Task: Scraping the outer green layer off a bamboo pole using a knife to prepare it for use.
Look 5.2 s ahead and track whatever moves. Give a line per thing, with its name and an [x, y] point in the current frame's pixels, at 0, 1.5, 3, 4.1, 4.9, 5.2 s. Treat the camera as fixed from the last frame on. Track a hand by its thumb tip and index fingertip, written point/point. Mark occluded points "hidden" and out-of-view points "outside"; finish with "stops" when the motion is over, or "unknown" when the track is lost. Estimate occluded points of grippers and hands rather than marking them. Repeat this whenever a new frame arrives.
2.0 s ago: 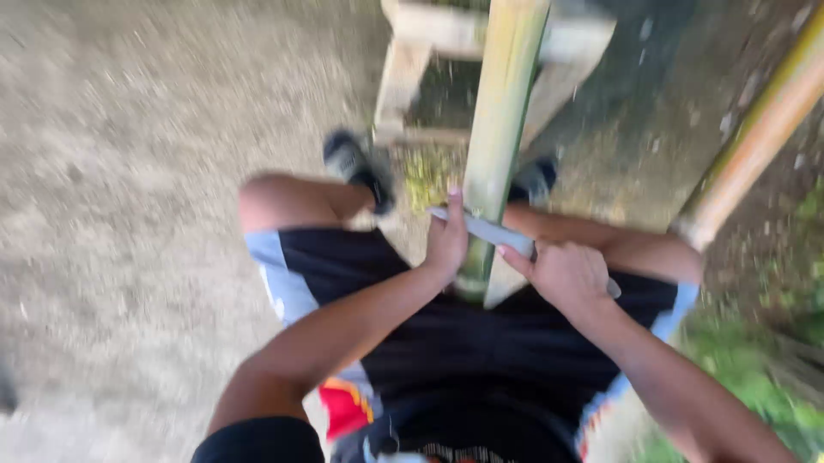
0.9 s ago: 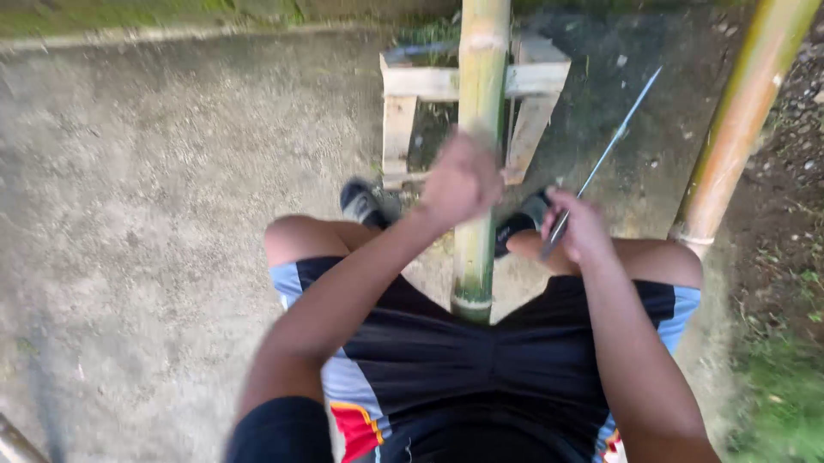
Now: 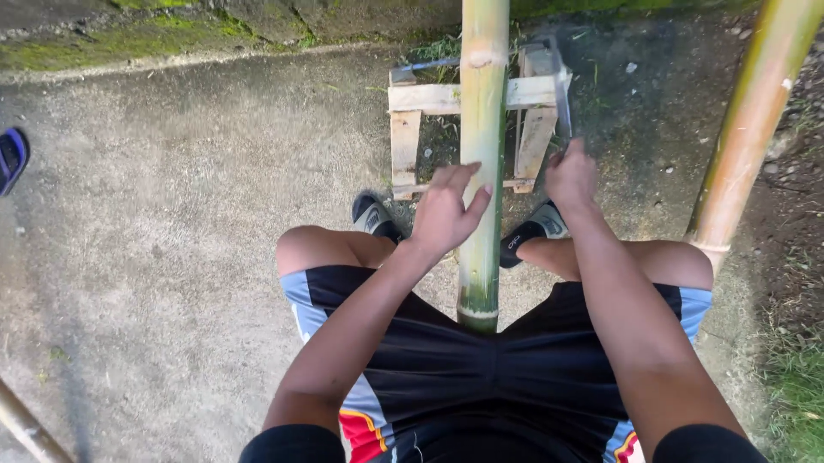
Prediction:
large knife with dark handle: [565, 113] [538, 156] [502, 243] [507, 182] [503, 112] [593, 146]
left hand: [486, 190]/[478, 167] [521, 136]/[514, 137] [451, 203]/[470, 218] [451, 145]/[469, 162] [452, 67]/[453, 117] [501, 111]/[448, 84]
right hand: [559, 148]/[572, 147] [523, 201]/[536, 206] [500, 259]/[535, 261] [494, 198]/[542, 204] [493, 127]/[542, 132] [596, 156]/[574, 192]

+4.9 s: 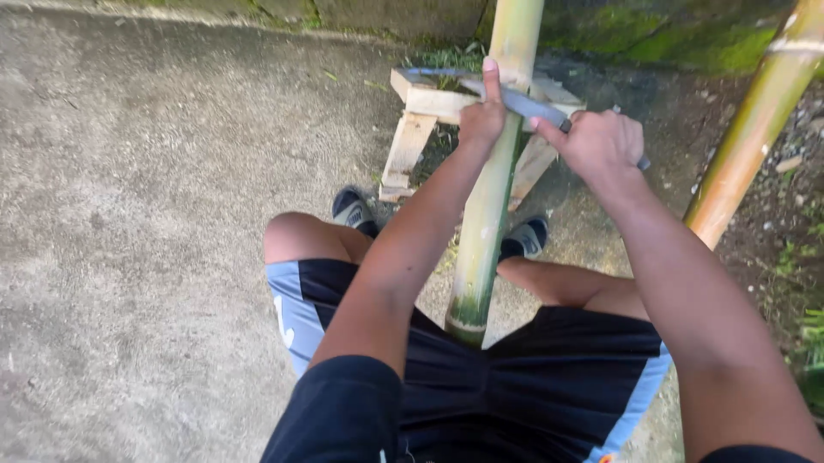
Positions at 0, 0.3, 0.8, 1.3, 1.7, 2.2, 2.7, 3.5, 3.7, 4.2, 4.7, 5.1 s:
large knife with dark handle: [543, 114] [625, 161] [655, 144] [598, 153] [576, 175] [569, 204] [637, 191] [570, 222] [515, 289] [503, 282] [508, 268] [507, 270]
left hand: [495, 61]/[479, 113] [541, 114]/[489, 77] [544, 177]/[544, 121] [478, 312]/[476, 292] [522, 172]/[507, 151] [349, 32]/[368, 64] [456, 207]/[466, 228] [492, 318]/[470, 281] [469, 302]/[451, 294] [475, 265]/[475, 264] [480, 258]/[471, 272] [479, 259]/[473, 271]
right hand: [532, 128]/[577, 141] [626, 172]/[599, 205] [607, 174]/[624, 169] [585, 187]/[592, 189] [556, 219]/[564, 226] [551, 245]/[567, 253] [610, 206]/[614, 225] [557, 255]/[568, 271] [515, 313]/[547, 316] [505, 301]/[540, 304] [506, 285]/[547, 292] [506, 290]/[545, 296]

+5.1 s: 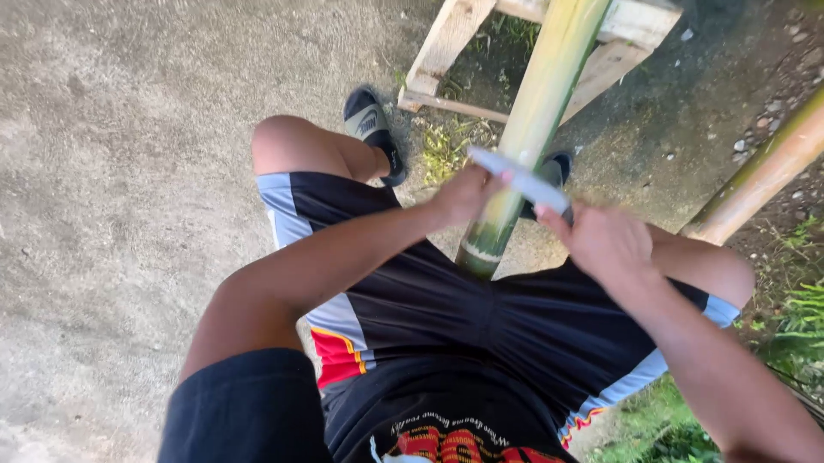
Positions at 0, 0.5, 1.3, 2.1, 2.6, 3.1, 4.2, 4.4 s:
large knife with dark handle: [541, 193] [539, 215] [629, 114] [605, 171] [720, 132] [716, 122] [558, 210] [560, 204]
left hand: [509, 177]/[496, 191] [505, 197]/[499, 190] [522, 153]/[490, 127] [512, 229]/[488, 186] [595, 169]/[537, 96] [610, 28]/outside [517, 214]/[499, 191] [521, 186]/[519, 185]
right hand: [538, 215]/[577, 226] [537, 233]/[573, 243] [618, 146]/[634, 175] [585, 204]/[598, 228] [672, 152]/[670, 164] [673, 137]/[671, 155] [558, 226]/[591, 225] [559, 217]/[594, 220]

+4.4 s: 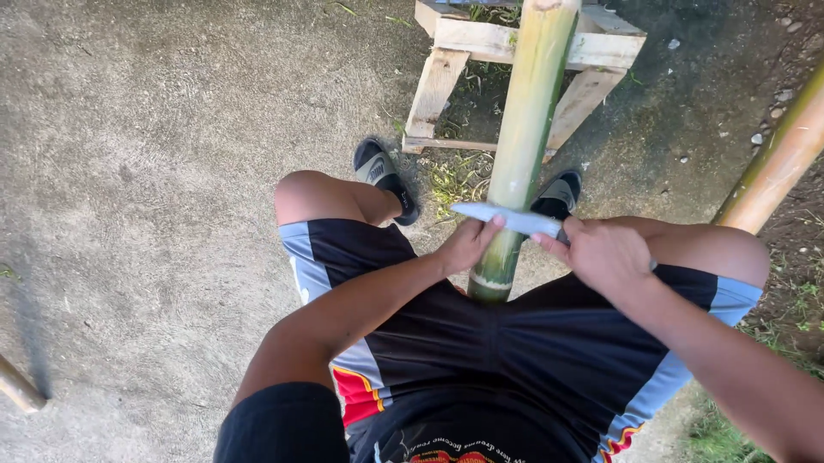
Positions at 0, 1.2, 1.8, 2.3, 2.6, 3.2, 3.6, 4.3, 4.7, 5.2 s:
large knife with dark handle: [538, 225] [545, 200] [570, 64] [685, 84] [658, 59] [700, 70] [740, 68] [728, 81] [708, 78] [658, 85]
left hand: [502, 213]/[506, 212] [502, 185]/[492, 173] [526, 51]/[507, 92] [579, 57]/outside [541, 213]/[527, 192] [534, 130]/[504, 118] [554, 74]/[504, 72] outside outside/[490, 9] [515, 12]/[512, 35]
right hand: [537, 238]/[575, 237] [539, 214]/[584, 215] [563, 79]/[607, 96] [660, 103]/[653, 124] [636, 99]/[651, 102] [672, 71]/[663, 105] [712, 63]/[702, 95] [698, 89]/[686, 91] [679, 90]/[667, 91] [625, 105]/[626, 110]

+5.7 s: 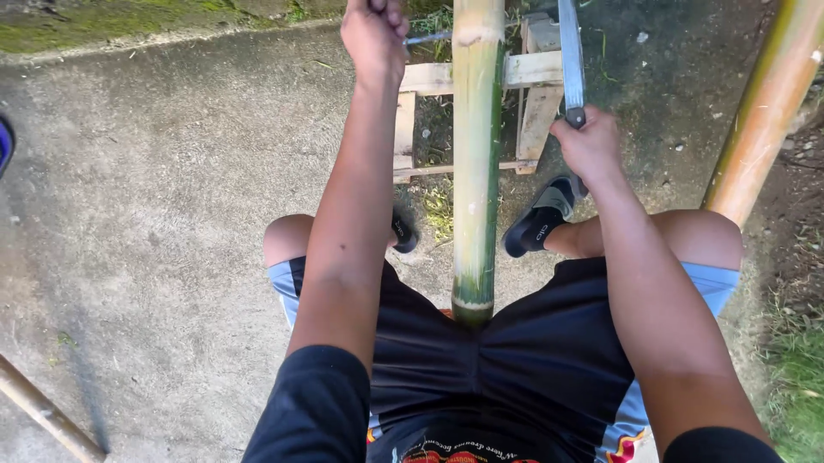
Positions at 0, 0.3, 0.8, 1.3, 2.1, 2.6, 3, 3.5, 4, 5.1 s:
large knife with dark handle: [573, 87] [570, 88] [565, 91] [543, 95] [549, 101] [555, 97] [547, 98] [555, 91] [500, 122] [619, 88]
left hand: outside/[373, 7] [429, 56]/[427, 45] [438, 37]/[444, 56] [438, 49]/[436, 56] [450, 60]/[448, 72] [389, 27]/[386, 28] [444, 54]/[448, 52] [402, 6]/[392, 17] [463, 71]/[466, 73] [467, 176]/[457, 174]
right hand: [555, 125]/[563, 132] [553, 126]/[561, 131] [548, 129]/[556, 133] [540, 135]/[551, 136] [542, 138]/[553, 142] [544, 132]/[552, 138] [533, 132]/[542, 142] [544, 126]/[554, 129] [507, 152]/[522, 151] [600, 98]/[590, 110]

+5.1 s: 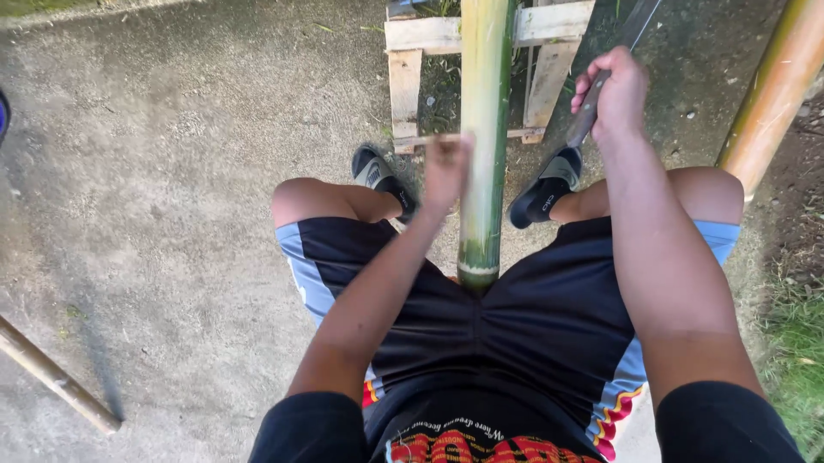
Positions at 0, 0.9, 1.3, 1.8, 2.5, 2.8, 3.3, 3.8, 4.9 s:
large knife with dark handle: [626, 44] [560, 5] outside outside [538, 10] [538, 28] [537, 46] [529, 29] [540, 93]
thick, partly scraped green bamboo pole: [485, 82] [500, 61] [488, 55] [486, 51] [505, 93] [508, 99] [497, 113] [495, 111] [497, 136]
left hand: [469, 141]/[459, 141] outside outside/[453, 3] [498, 145]/[447, 127] [485, 324]/[450, 279] [487, 327]/[450, 278] [491, 327]/[456, 280] [496, 324]/[466, 277] [494, 344]/[452, 277]
right hand: [606, 55]/[595, 68] [508, 54]/[522, 52] [482, 57]/[490, 50] [480, 51]/[506, 54] [482, 62]/[512, 65] [486, 77]/[508, 77] [485, 96]/[514, 98] [479, 73]/[508, 76] [494, 137]/[520, 135]

